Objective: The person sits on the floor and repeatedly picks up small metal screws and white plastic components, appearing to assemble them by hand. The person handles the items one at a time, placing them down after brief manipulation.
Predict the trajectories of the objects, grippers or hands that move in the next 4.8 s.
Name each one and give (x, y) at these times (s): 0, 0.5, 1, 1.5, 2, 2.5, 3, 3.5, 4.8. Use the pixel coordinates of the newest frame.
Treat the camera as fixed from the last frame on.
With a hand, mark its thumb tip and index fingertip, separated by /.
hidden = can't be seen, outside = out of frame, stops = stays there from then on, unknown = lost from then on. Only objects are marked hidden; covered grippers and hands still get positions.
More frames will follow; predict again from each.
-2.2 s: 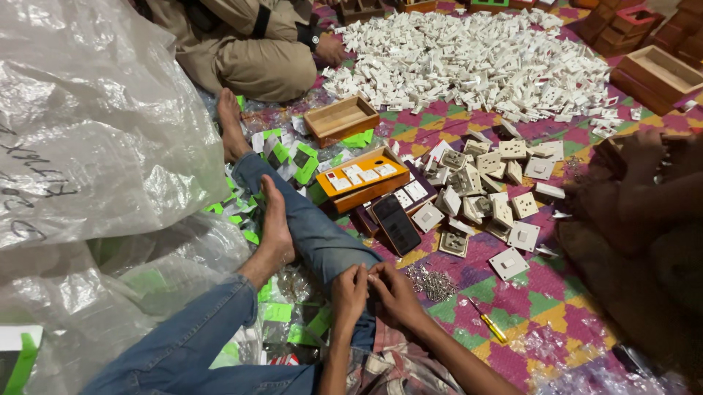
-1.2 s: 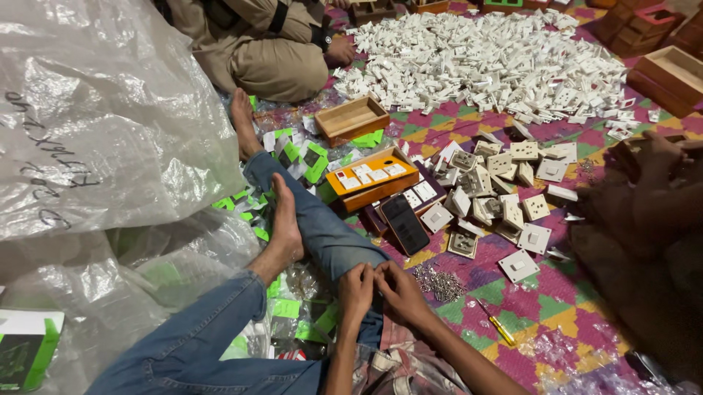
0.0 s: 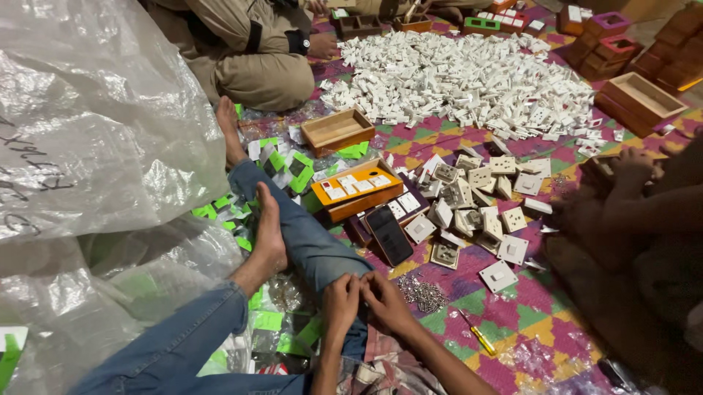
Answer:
right hand: (361, 287)/(362, 285) (426, 281)/(434, 279) (405, 284)/(412, 271) (400, 292)/(400, 285) (414, 290)/(414, 288) (385, 272)/(387, 271) (383, 272)/(379, 272) (415, 297)/(417, 289) (373, 287)/(373, 283)

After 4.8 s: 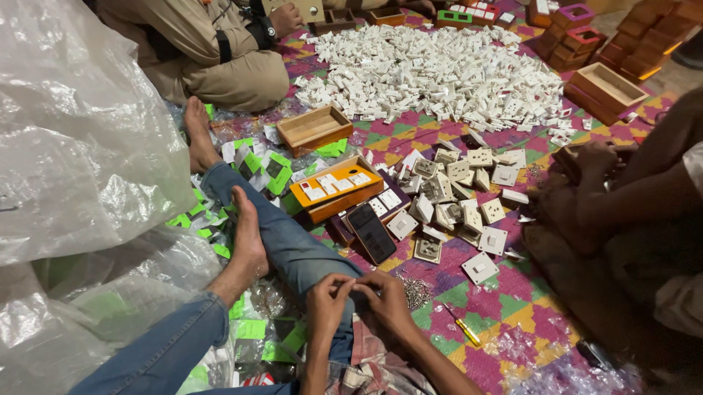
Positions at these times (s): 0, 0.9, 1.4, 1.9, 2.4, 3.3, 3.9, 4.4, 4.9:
left hand: (352, 281)/(350, 281) (344, 278)/(342, 281) (343, 276)/(340, 279) (343, 278)/(341, 279) (344, 276)/(344, 282) (254, 289)/(261, 294) (337, 274)/(335, 274) (346, 272)/(344, 271) (351, 282)/(346, 278)
right hand: (358, 288)/(358, 284) (351, 287)/(352, 282) (350, 283)/(348, 285) (352, 285)/(353, 280) (349, 282)/(346, 280) (356, 294)/(357, 278) (350, 282)/(351, 278) (355, 272)/(353, 276) (355, 275)/(354, 287)

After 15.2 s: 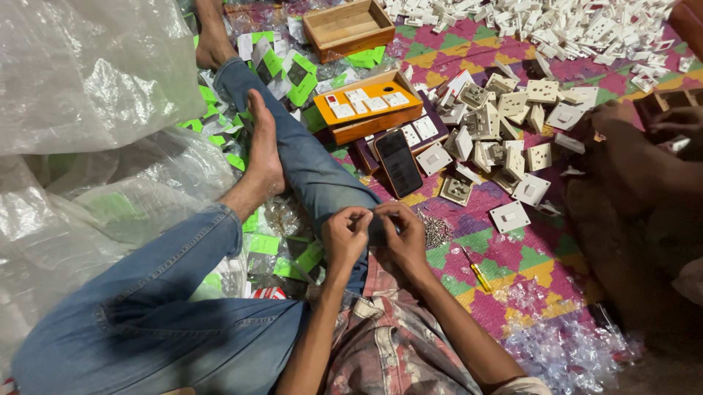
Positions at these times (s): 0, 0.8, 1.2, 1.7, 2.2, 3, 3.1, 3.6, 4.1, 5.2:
left hand: (368, 214)/(365, 213) (370, 215)/(368, 215) (370, 214)/(368, 215) (368, 209)/(366, 221) (368, 208)/(367, 222) (367, 206)/(366, 221) (366, 207)/(367, 222) (364, 206)/(365, 234) (364, 207)/(365, 228) (365, 205)/(366, 227)
right hand: (381, 216)/(378, 211) (380, 217)/(378, 210) (379, 218)/(376, 214) (376, 221)/(375, 216) (376, 221)/(375, 216) (374, 220)/(375, 215) (374, 221)/(374, 217) (373, 222)/(375, 216) (427, 211)/(428, 212) (413, 224)/(414, 218)

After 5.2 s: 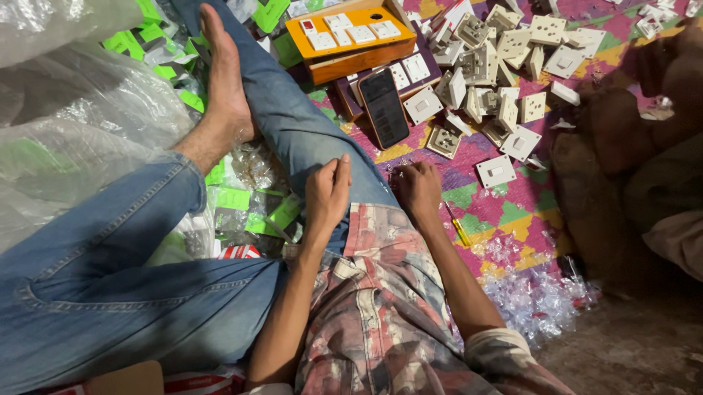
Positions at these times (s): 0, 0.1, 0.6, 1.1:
right hand: (396, 177)/(398, 170) (399, 180)/(399, 174) (414, 178)/(412, 174) (426, 171)/(429, 166)

